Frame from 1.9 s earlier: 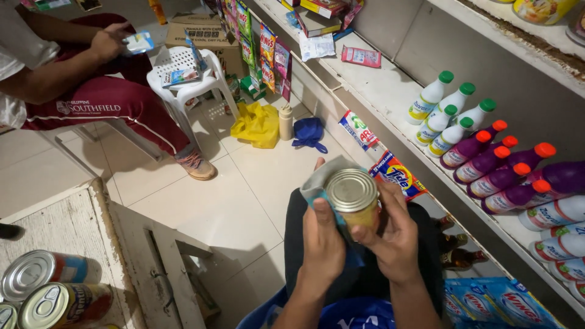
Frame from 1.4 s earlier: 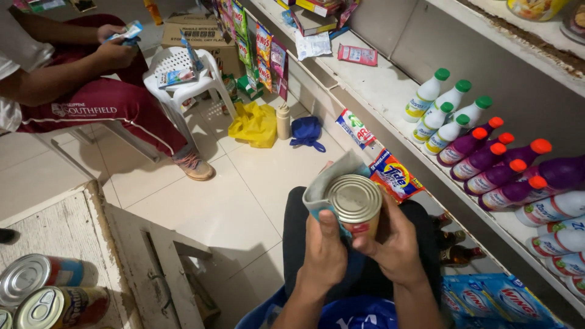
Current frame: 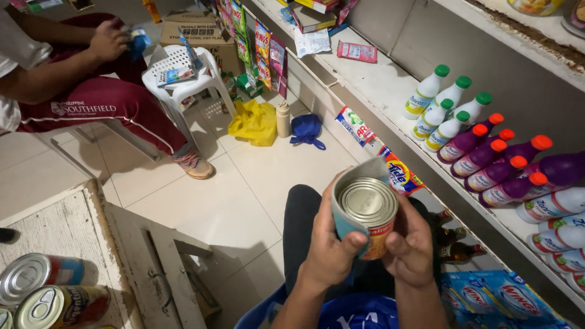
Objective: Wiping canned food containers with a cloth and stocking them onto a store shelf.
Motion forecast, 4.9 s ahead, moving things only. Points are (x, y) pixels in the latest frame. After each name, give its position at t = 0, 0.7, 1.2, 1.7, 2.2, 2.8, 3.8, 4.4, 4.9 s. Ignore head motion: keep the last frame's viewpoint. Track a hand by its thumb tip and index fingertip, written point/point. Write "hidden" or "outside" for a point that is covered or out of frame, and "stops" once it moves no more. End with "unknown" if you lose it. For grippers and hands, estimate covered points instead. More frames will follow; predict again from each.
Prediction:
food can with yellow-red label: (369, 216) (374, 219) (374, 222) (373, 214) (376, 212) (383, 217) (388, 225) (367, 207) (378, 219)
blue-grey wiping cloth: (345, 216) (348, 226) (347, 229) (346, 224) (350, 222) (354, 225) (361, 235) (342, 219) (350, 230)
left hand: (363, 235)/(351, 172) (369, 246)/(362, 178) (371, 252)/(364, 179) (373, 239)/(337, 174) (378, 237)/(347, 179) (385, 249)/(361, 182) (392, 267)/(371, 187) (375, 234)/(342, 174) (384, 251)/(359, 183)
right hand: (389, 238)/(380, 188) (390, 249)/(383, 196) (395, 248)/(388, 189) (393, 238)/(389, 188) (397, 237)/(396, 191) (411, 236)/(399, 195) (424, 229)/(392, 205) (370, 238)/(377, 184) (401, 243)/(383, 211)

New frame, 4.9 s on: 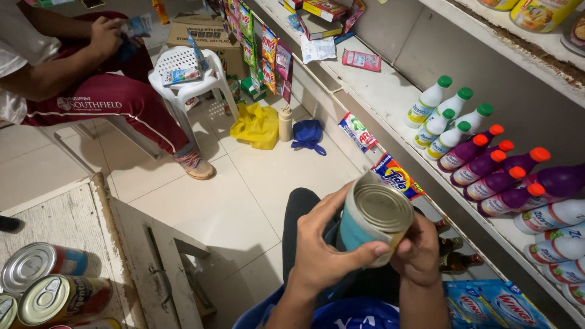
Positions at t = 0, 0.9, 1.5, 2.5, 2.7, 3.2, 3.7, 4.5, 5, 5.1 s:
food can with yellow-red label: (380, 219) (382, 213) (382, 217) (368, 218) (352, 212) (357, 212) (363, 218) (366, 223) (352, 210) (355, 210)
blue-grey wiping cloth: (354, 228) (357, 225) (356, 228) (342, 231) (330, 229) (333, 227) (339, 233) (339, 238) (330, 227) (332, 227)
left hand: (387, 250)/(364, 183) (387, 244)/(361, 178) (389, 249)/(369, 185) (382, 249)/(353, 184) (367, 240)/(339, 179) (372, 240)/(345, 182) (384, 249)/(351, 185) (382, 257)/(354, 189) (371, 241)/(338, 178) (373, 240)/(342, 179)
right hand: (402, 244)/(385, 212) (401, 243)/(392, 192) (418, 224)/(389, 198) (407, 207)/(370, 197) (391, 230)/(365, 190) (399, 219)/(362, 196) (402, 210)/(373, 196) (410, 217)/(367, 200) (389, 233)/(365, 189) (396, 228)/(364, 193)

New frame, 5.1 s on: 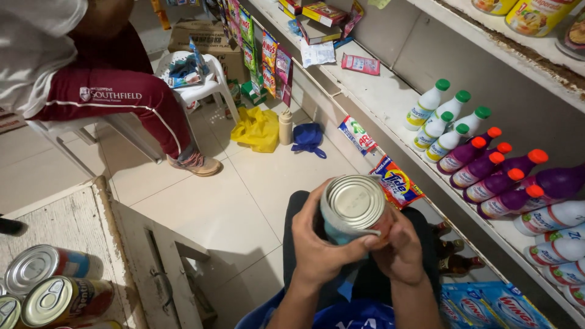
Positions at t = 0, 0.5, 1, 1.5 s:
right hand: (398, 229)/(365, 195) (400, 220)/(365, 201) (353, 248)/(376, 196) (356, 258)/(370, 208)

